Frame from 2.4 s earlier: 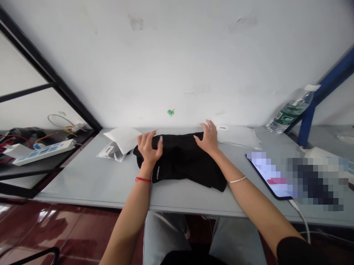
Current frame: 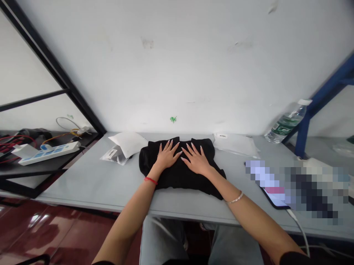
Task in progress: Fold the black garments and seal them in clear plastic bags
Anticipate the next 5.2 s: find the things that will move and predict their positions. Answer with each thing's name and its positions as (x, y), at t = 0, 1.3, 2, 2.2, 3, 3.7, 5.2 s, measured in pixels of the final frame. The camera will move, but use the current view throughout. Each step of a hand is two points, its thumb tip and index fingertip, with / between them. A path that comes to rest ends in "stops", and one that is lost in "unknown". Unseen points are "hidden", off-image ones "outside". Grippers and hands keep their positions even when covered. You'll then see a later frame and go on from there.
sheer black garment: (118, 155) (118, 155) (118, 155) (121, 153) (113, 154) (158, 136) (181, 145)
clear plastic bag with label: (114, 155) (114, 155) (114, 155) (122, 150) (111, 154) (160, 134) (179, 145)
white translucent sheet: (128, 142) (130, 140) (178, 153) (181, 149) (227, 136) (231, 140) (231, 140)
left hand: (181, 152)/(180, 142) (126, 144)/(123, 139) (159, 143)/(158, 135) (145, 148)/(136, 140) (126, 155)/(123, 150) (151, 141)/(154, 134) (181, 153)/(185, 153)
right hand: (183, 157)/(183, 146) (183, 158)/(184, 148) (196, 154)/(183, 142) (198, 153)/(185, 143) (229, 148)/(230, 142) (203, 146)/(200, 137) (188, 155)/(184, 151)

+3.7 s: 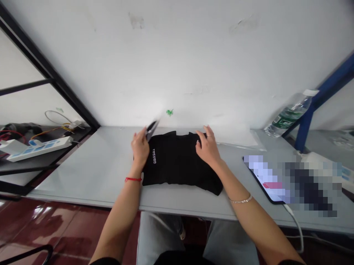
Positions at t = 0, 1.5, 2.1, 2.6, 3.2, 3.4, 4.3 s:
sheer black garment: (150, 130) (174, 141) (178, 147) (181, 146) (167, 147) (167, 148) (172, 146)
clear plastic bag with label: (152, 128) (173, 140) (178, 145) (180, 143) (151, 142) (144, 140) (131, 139)
left hand: (144, 136)/(148, 129) (176, 148)/(180, 148) (165, 142)/(164, 140) (167, 143)/(165, 150) (127, 133)/(130, 137) (118, 135)/(120, 139) (104, 140)/(112, 144)
right hand: (200, 141)/(196, 131) (184, 150)/(180, 146) (188, 145)/(185, 145) (197, 141)/(194, 137) (187, 147)/(183, 147) (189, 146)/(185, 150) (186, 147)/(181, 145)

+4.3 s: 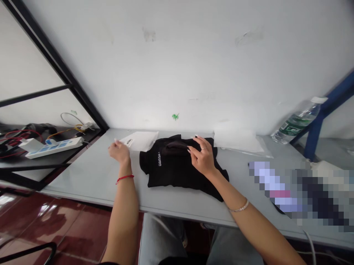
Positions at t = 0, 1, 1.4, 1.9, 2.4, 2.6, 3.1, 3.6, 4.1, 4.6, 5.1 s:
sheer black garment: (180, 149) (184, 150) (187, 148) (180, 149) (183, 151) (184, 151) (181, 151) (180, 152) (176, 155) (180, 159) (184, 159)
clear plastic bag with label: (138, 141) (129, 144) stops
left hand: (114, 141)/(120, 145) (183, 162)/(179, 140) (177, 160)/(182, 147) (156, 146)/(166, 143) (172, 151)/(172, 145) (166, 147)/(164, 138) (163, 144)/(159, 138) (161, 144)/(157, 148) (156, 140)/(151, 152) (174, 156)/(174, 142) (175, 161)/(174, 144)
right hand: (191, 150)/(187, 149) (192, 152)/(189, 145) (209, 147)/(202, 135) (198, 150)/(195, 141) (203, 150)/(200, 147) (206, 144)/(207, 141) (198, 147)/(203, 151) (195, 150)/(203, 157) (194, 161)/(204, 170) (198, 177)/(191, 149) (199, 160)/(205, 141)

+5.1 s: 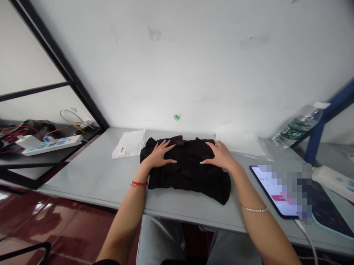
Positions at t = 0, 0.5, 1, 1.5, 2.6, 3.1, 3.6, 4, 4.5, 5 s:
sheer black garment: (185, 160) (184, 164) (185, 162) (184, 162) (183, 164) (182, 165) (182, 166) (183, 166) (184, 165) (193, 164)
left hand: (177, 162)/(175, 145) (177, 169)/(173, 144) (173, 159)/(168, 143) (170, 153)/(166, 142) (188, 151)/(184, 143) (189, 154)/(186, 142) (191, 155)/(187, 139) (192, 159)/(188, 142) (185, 173)/(182, 150) (196, 168)/(192, 148)
right hand: (200, 161)/(206, 142) (199, 192)/(189, 154) (181, 185)/(175, 163) (187, 196)/(174, 184) (185, 163)/(187, 149) (185, 162)/(187, 149) (186, 163)/(187, 149) (187, 163)/(187, 148) (190, 173)/(188, 149) (199, 166)/(198, 148)

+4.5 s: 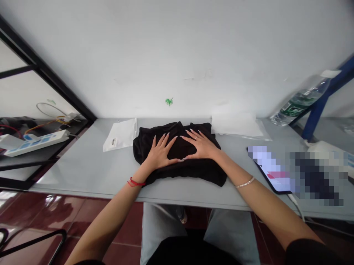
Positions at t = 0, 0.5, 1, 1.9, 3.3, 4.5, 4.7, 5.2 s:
sheer black garment: (179, 152) (188, 150) (189, 149) (188, 147) (184, 145) (185, 140) (183, 141) (184, 148)
left hand: (181, 160)/(176, 137) (191, 154)/(186, 134) (184, 163)/(183, 137) (174, 170)/(180, 154) (157, 149)/(161, 148) (154, 151)/(166, 141) (144, 153)/(162, 143) (161, 141)/(165, 132)
right hand: (185, 159)/(182, 136) (195, 152)/(192, 134) (199, 161)/(195, 135) (188, 176)/(182, 148) (218, 146)/(215, 146) (207, 151)/(200, 140) (221, 149)/(203, 141) (207, 142)/(204, 134)

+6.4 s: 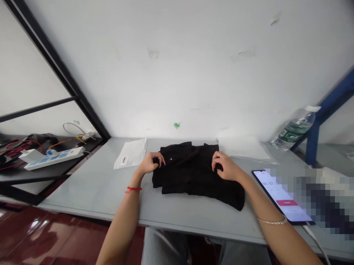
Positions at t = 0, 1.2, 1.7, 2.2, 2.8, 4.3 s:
sheer black garment: (188, 172) (185, 173) (188, 175) (197, 170) (205, 162) (195, 171)
left hand: (155, 166)/(159, 166) (161, 156)/(154, 160) (159, 165)/(153, 171) (190, 161)/(189, 158) (220, 173)/(218, 168) (189, 176)/(180, 164)
right hand: (219, 169)/(215, 171) (197, 169)/(193, 162) (186, 182)/(181, 165) (202, 166)/(195, 156) (227, 146)/(223, 147) (199, 166)/(197, 151)

